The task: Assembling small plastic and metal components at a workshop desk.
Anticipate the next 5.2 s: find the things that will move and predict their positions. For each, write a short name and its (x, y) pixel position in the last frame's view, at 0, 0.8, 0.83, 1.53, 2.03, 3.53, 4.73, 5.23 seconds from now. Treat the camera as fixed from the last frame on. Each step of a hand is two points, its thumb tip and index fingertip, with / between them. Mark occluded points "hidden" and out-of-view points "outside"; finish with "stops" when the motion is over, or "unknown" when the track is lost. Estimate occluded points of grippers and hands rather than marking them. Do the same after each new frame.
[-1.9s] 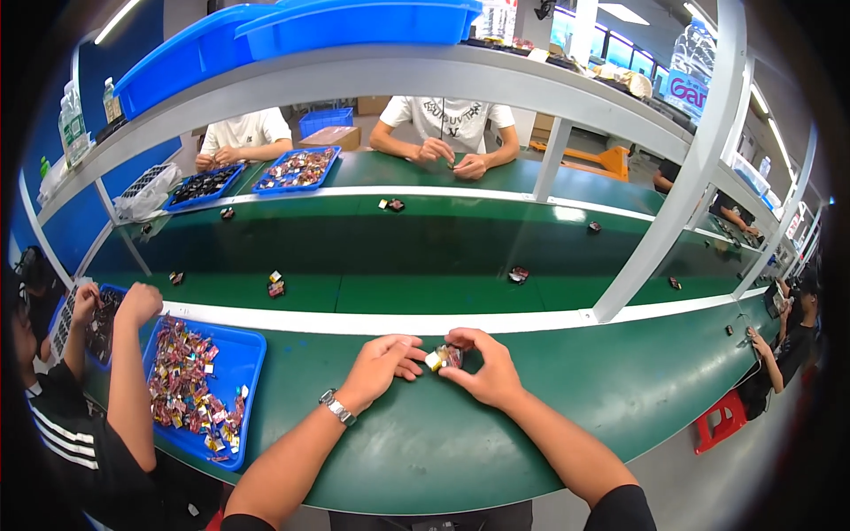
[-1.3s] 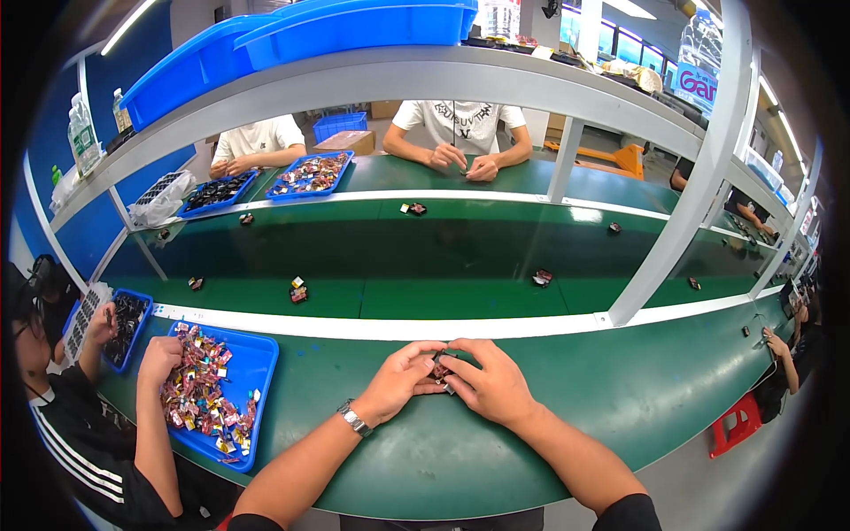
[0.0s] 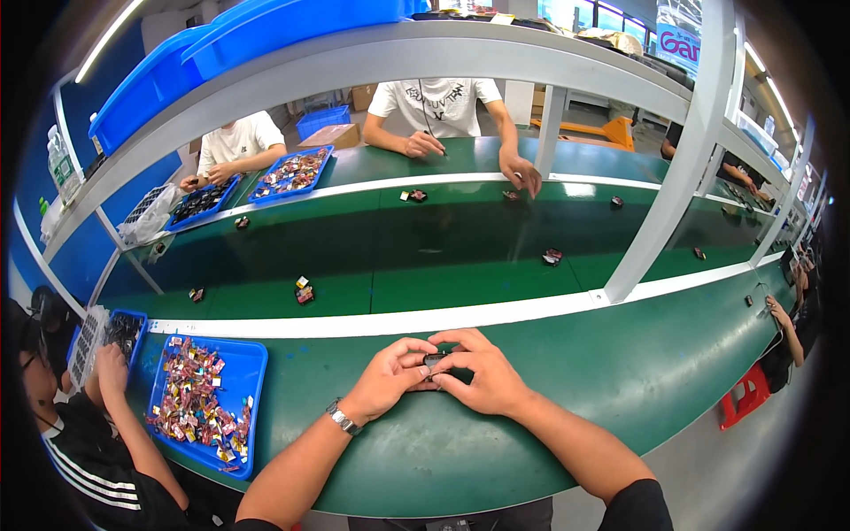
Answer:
right hand: (442, 378)/(438, 370) (435, 375)/(429, 365) (436, 376)/(430, 365) (437, 373)/(431, 360) (438, 375)/(430, 363) (444, 363)/(439, 352) (447, 370)/(444, 360) (444, 369)/(442, 360)

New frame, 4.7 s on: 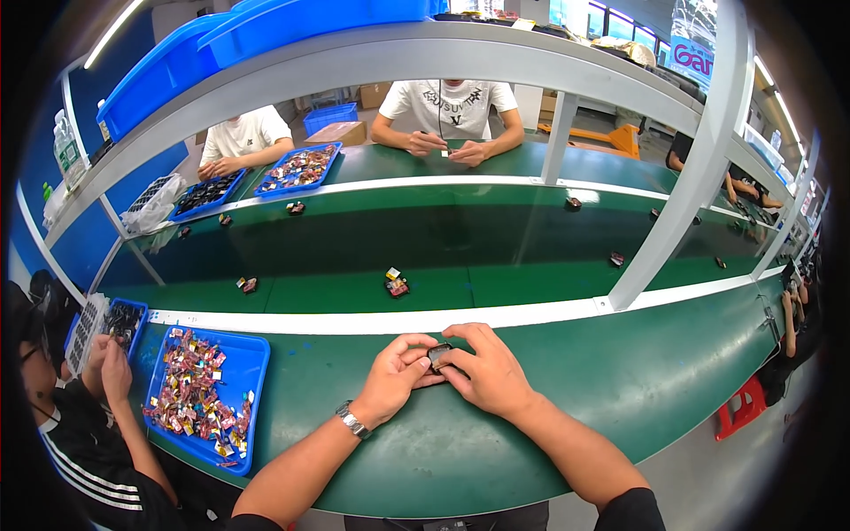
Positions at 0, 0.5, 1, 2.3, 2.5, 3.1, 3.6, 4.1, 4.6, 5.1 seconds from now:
left hand: (427, 359)/(434, 344) (432, 367)/(438, 361) (429, 362)/(435, 351) stops
right hand: (450, 371)/(449, 361) (448, 370)/(446, 361) (443, 373)/(442, 364) (440, 373)/(434, 360) (437, 372)/(430, 359) (451, 370)/(443, 357) (452, 369)/(445, 359) (451, 363)/(447, 355) (450, 369)/(444, 356) (447, 373)/(445, 363)

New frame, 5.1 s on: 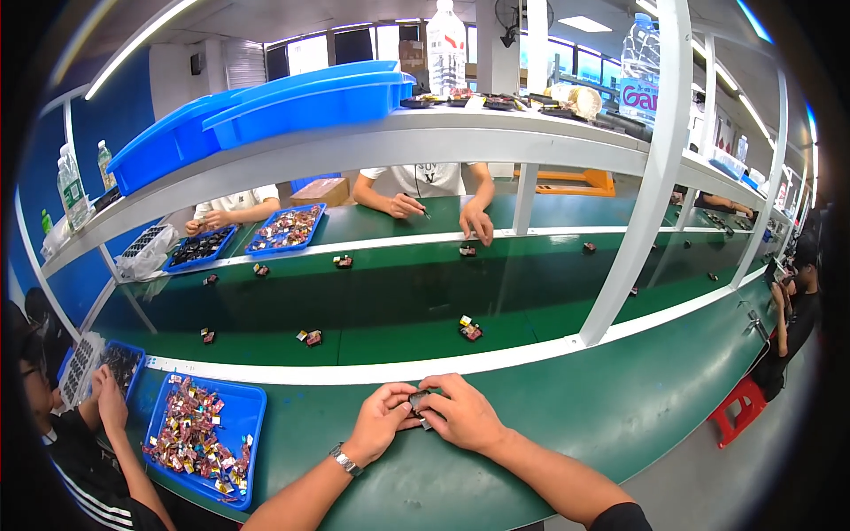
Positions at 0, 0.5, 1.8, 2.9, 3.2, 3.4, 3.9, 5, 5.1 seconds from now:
black plastic housing with wired circuit board: (420, 404) (430, 411) (587, 356) stops
black plastic housing with wired circuit board: (470, 329) (470, 329) (399, 417) (404, 400) (408, 399) (410, 399) (417, 402) stops
right hand: (428, 415)/(425, 406) (436, 410)/(435, 403) (428, 436)/(416, 397) (429, 408)/(422, 398) (431, 407)/(425, 399) (432, 410)/(423, 402) (429, 412)/(425, 408) (423, 414)/(416, 406) (422, 415)/(415, 407)

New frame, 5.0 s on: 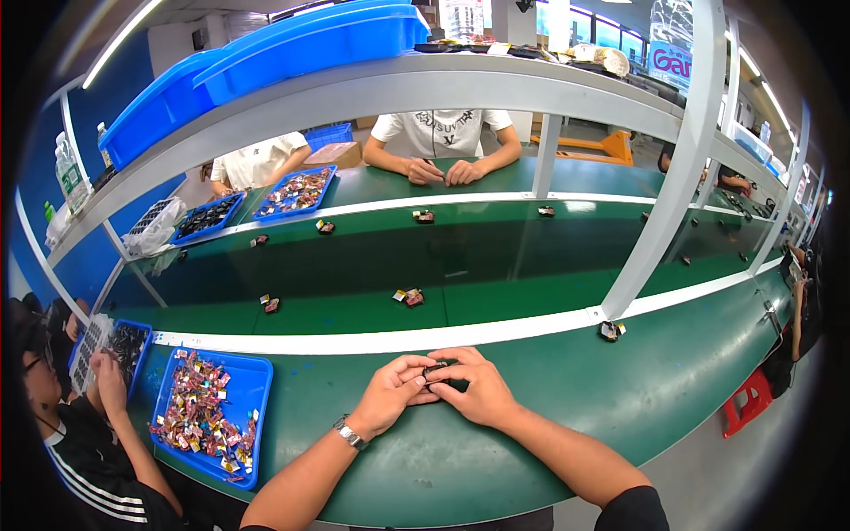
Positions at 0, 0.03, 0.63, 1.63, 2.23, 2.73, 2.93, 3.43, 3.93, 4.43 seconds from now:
black plastic housing with wired circuit board: (436, 373) (435, 373) (429, 375) (426, 377) (429, 371) (496, 298) (489, 289) (412, 339) (453, 311) (579, 279)
black plastic housing with wired circuit board: (410, 297) (410, 297) (410, 297) (410, 297) (410, 297) (410, 297) (410, 297) (410, 297) (459, 292) (489, 288)
left hand: (424, 378)/(432, 364) (424, 377)/(432, 364) (421, 376)/(429, 364) (423, 377)/(432, 362) (419, 374)/(426, 360) (421, 367)/(425, 347) (414, 370)/(421, 352) (404, 359)/(414, 345) (402, 361)/(412, 350) (414, 363)/(423, 354)
right hand: (438, 386)/(431, 377) (437, 387)/(430, 378) (438, 385)/(431, 372) (439, 381)/(435, 371) (435, 384)/(431, 370) (494, 299)/(494, 286) (483, 298)/(484, 282) (420, 355)/(423, 336) (459, 311)/(462, 293) (485, 297)/(505, 276)

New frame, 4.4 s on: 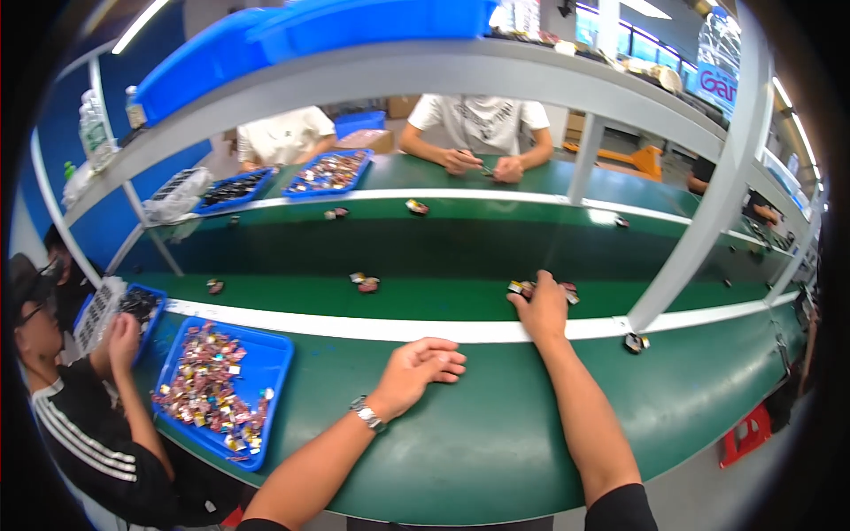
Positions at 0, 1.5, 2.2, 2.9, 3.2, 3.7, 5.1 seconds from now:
black plastic housing with wired circuit board: (523, 288) (456, 369) stops
left hand: (445, 355)/(453, 347) (447, 370)/(456, 356) stops
right hand: (517, 297)/(539, 278) (461, 380)/(461, 372) (459, 384)/(458, 377) (455, 384)/(451, 372) (456, 382)/(448, 370) (454, 386)/(446, 371) (461, 375)/(460, 364)

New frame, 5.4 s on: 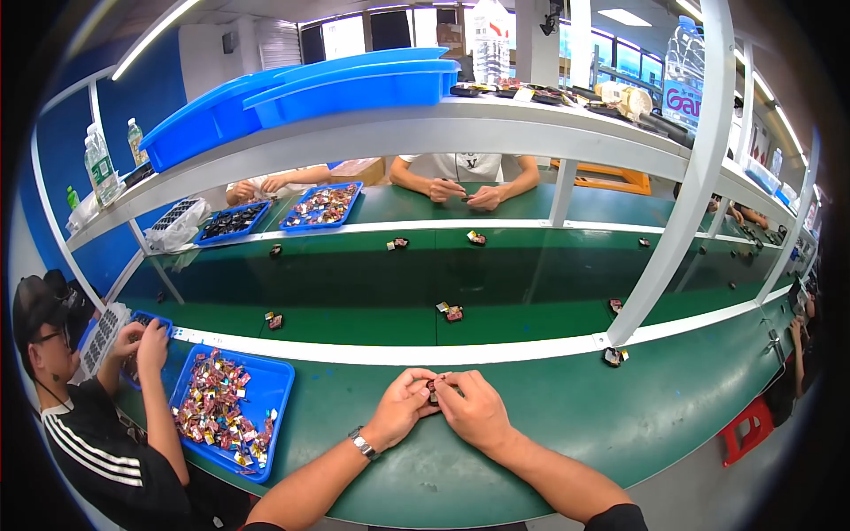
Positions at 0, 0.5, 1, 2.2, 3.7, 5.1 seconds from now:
black plastic housing with wired circuit board: (434, 390) (444, 394) (441, 392) (562, 319) stops
black plastic housing with wired circuit board: (452, 312) (452, 312) (452, 312) (497, 315) (434, 365) (469, 368)
left hand: (428, 390)/(435, 378) (426, 386)/(428, 378) (432, 392)/(435, 379) (432, 376)/(438, 373) (437, 405)/(449, 381) (429, 393)/(439, 385)
right hand: (444, 393)/(441, 384) (437, 397)/(436, 385) (442, 390)/(442, 377) (489, 317)/(508, 299) (460, 408)/(449, 401) (444, 406)/(439, 397)

